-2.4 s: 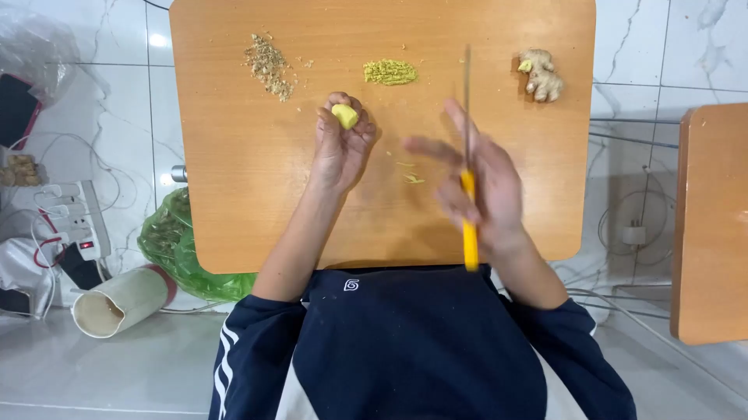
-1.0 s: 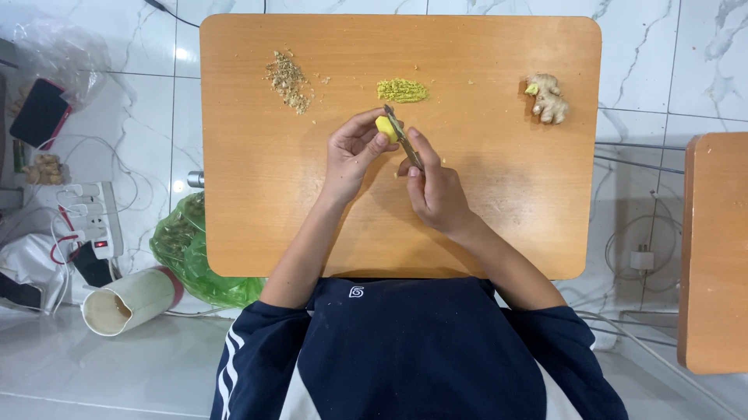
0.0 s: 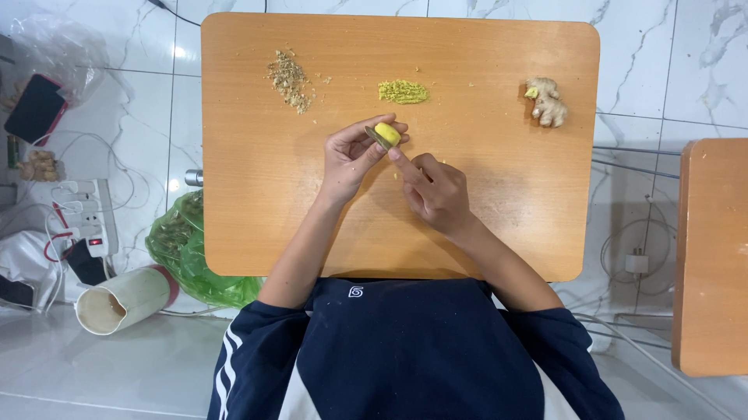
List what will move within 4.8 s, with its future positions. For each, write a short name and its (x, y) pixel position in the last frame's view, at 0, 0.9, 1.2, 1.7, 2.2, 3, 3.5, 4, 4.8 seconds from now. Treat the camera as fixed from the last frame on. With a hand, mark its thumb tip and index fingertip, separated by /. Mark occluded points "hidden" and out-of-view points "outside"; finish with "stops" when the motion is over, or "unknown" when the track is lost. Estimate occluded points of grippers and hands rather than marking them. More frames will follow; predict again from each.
left hand: (391, 144)/(389, 114) (389, 147)/(385, 118) (389, 147)/(386, 119) (393, 144)/(389, 116) (395, 149)/(389, 120) (394, 148)/(384, 117) (391, 148)/(378, 120) (358, 142)/(379, 123) (398, 140)/(383, 111)
right hand: (415, 170)/(388, 147) (412, 172)/(385, 152) (413, 172)/(385, 149) (413, 168)/(388, 145) (409, 170)/(386, 144) (405, 171)/(385, 143) (406, 168)/(394, 137) (415, 157)/(406, 117) (408, 157)/(396, 119)

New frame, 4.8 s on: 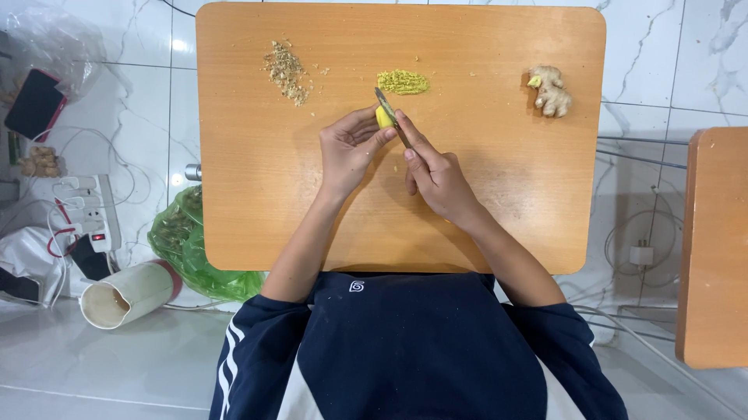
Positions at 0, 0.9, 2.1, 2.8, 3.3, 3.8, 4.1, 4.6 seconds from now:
left hand: (399, 133)/(384, 103) (385, 125)/(379, 90) (392, 133)/(380, 101) (393, 131)/(381, 106) (395, 132)/(381, 103) (390, 130)/(379, 102) stops
right hand: (410, 150)/(397, 110) (416, 157)/(407, 118) (409, 158)/(403, 119) (414, 157)/(405, 126) (412, 155)/(402, 122) (409, 153)/(394, 115) (409, 150)/(392, 110) (408, 155)/(396, 116)

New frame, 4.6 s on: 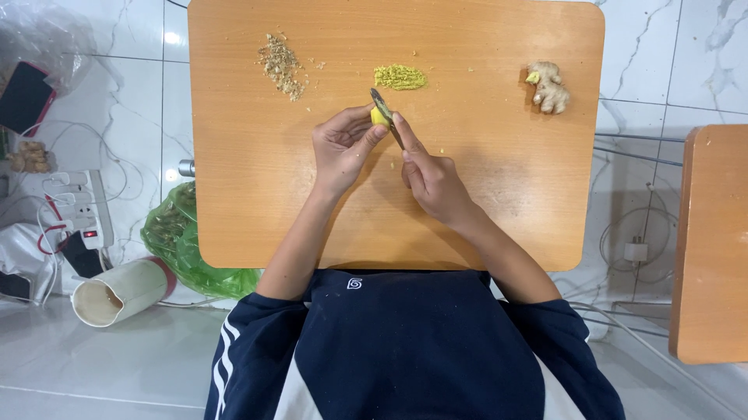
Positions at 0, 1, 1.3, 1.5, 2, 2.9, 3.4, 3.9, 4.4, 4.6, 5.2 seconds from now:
peeled yellow ginger piece: (379, 117) (375, 113) (377, 116) (377, 116) (378, 120) (385, 121) (423, 154) (426, 139) (428, 144) (412, 135) (395, 129)
knife with yellow handle: (403, 147) (407, 145) (406, 147) (406, 149) (410, 150) (418, 149) (483, 133) (474, 134) (487, 129) (485, 129) (464, 142)
left hand: (387, 127)/(378, 102) (379, 120)/(371, 96) (380, 123)/(374, 102) (384, 124)/(374, 104) (382, 123)/(375, 106) (392, 132)/(381, 106) (426, 159)/(428, 148) (425, 152)/(431, 122) (421, 149)/(428, 127) (407, 132)/(423, 111) (386, 122)/(404, 102)
right hand: (408, 153)/(396, 113) (413, 150)/(396, 112) (409, 151)/(396, 110) (412, 154)/(401, 115) (414, 152)/(397, 113) (422, 148)/(403, 108) (482, 129)/(478, 81) (447, 147)/(481, 81) (456, 139)/(504, 75) (454, 140)/(500, 72) (444, 146)/(461, 86)

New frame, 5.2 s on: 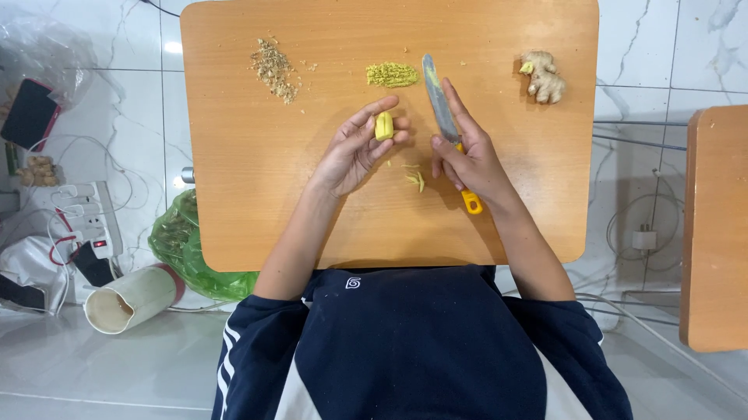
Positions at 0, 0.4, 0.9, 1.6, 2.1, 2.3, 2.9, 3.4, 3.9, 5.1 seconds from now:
knife with yellow handle: (451, 135) (448, 135) (426, 147) (415, 153) (415, 153) (416, 152) (414, 151) stops
left hand: (373, 120)/(391, 98) (366, 129)/(388, 115) (384, 126)/(381, 95) (386, 130)/(381, 105) (390, 133)/(382, 105) (391, 132)/(384, 103) (391, 131)/(387, 102) (390, 128)/(387, 101) (390, 130)/(386, 97) (394, 136)/(391, 101)
right hand: (431, 141)/(445, 79) (435, 135)/(441, 79) (422, 155)/(418, 108) (414, 161)/(402, 122) (415, 162)/(397, 127) (417, 163)/(402, 127) (417, 159)/(399, 128) (415, 164)/(398, 133) (415, 161)/(399, 131) (409, 162)/(402, 121)

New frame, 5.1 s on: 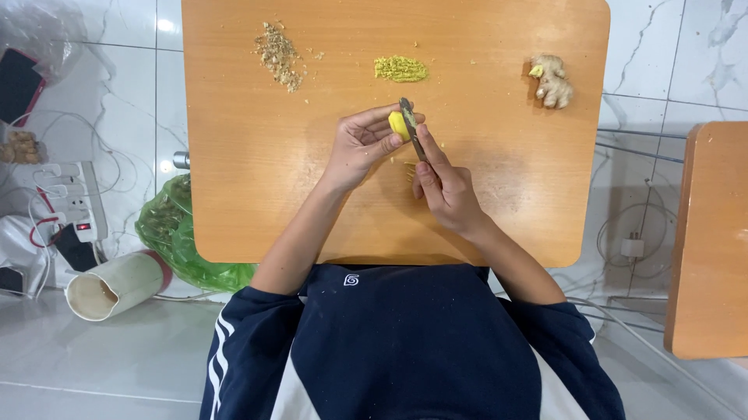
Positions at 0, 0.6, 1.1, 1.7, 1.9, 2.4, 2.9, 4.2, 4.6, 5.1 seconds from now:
peeled yellow ginger piece: (399, 125) (398, 124) (399, 122) (404, 128) (403, 128) (403, 128) (404, 132) (423, 151) (423, 154) (429, 153)
knife with yellow handle: (422, 156) (420, 156) (422, 152) (423, 152) (425, 154) (427, 152) (432, 161) (472, 133) stops
left hand: (405, 137)/(404, 102) (407, 138)/(406, 101) (410, 136)/(405, 96) (413, 140)/(408, 103) (412, 142)/(406, 104) (410, 142)/(406, 104) (413, 146)/(409, 108) (423, 161)/(428, 139) (429, 171)/(433, 143) (428, 163)/(436, 142)
right hand: (421, 165)/(417, 123) (421, 160)/(414, 117) (420, 160)/(416, 125) (423, 157)/(417, 117) (423, 159)/(419, 114) (424, 158)/(420, 113) (430, 159)/(419, 110) (434, 145)/(495, 80) (437, 146)/(494, 81) (441, 148)/(502, 80)

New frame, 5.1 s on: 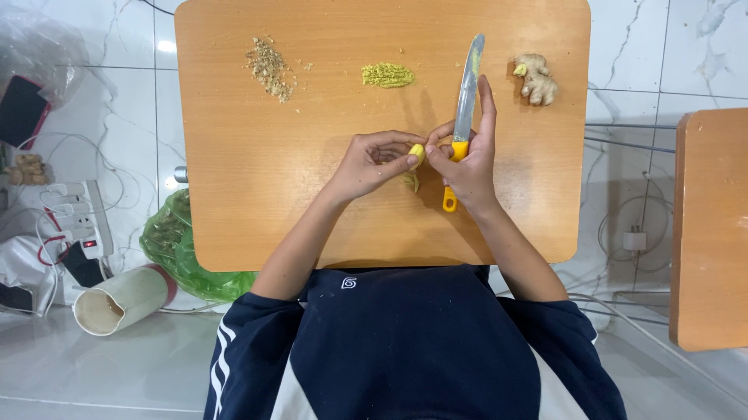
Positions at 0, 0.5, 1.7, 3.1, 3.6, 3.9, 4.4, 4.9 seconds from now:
peeled yellow ginger piece: (416, 154) (404, 141) (381, 128) (382, 137) (381, 135) (382, 140) stops
knife with yellow handle: (462, 131) (470, 127) (437, 146) (411, 163) stops
left hand: (415, 164)/(422, 143) (398, 138)/(411, 118) (366, 119)/(379, 114) (388, 144)/(390, 121) (391, 146)/(388, 119) (394, 152)/(391, 124) stops
right hand: (428, 148)/(483, 79) (440, 137)/(492, 79) (420, 155)/(433, 101) (419, 168)/(404, 130) (413, 164)/(399, 127) (414, 168)/(400, 134) (413, 165)/(399, 132) (414, 165)/(398, 128)

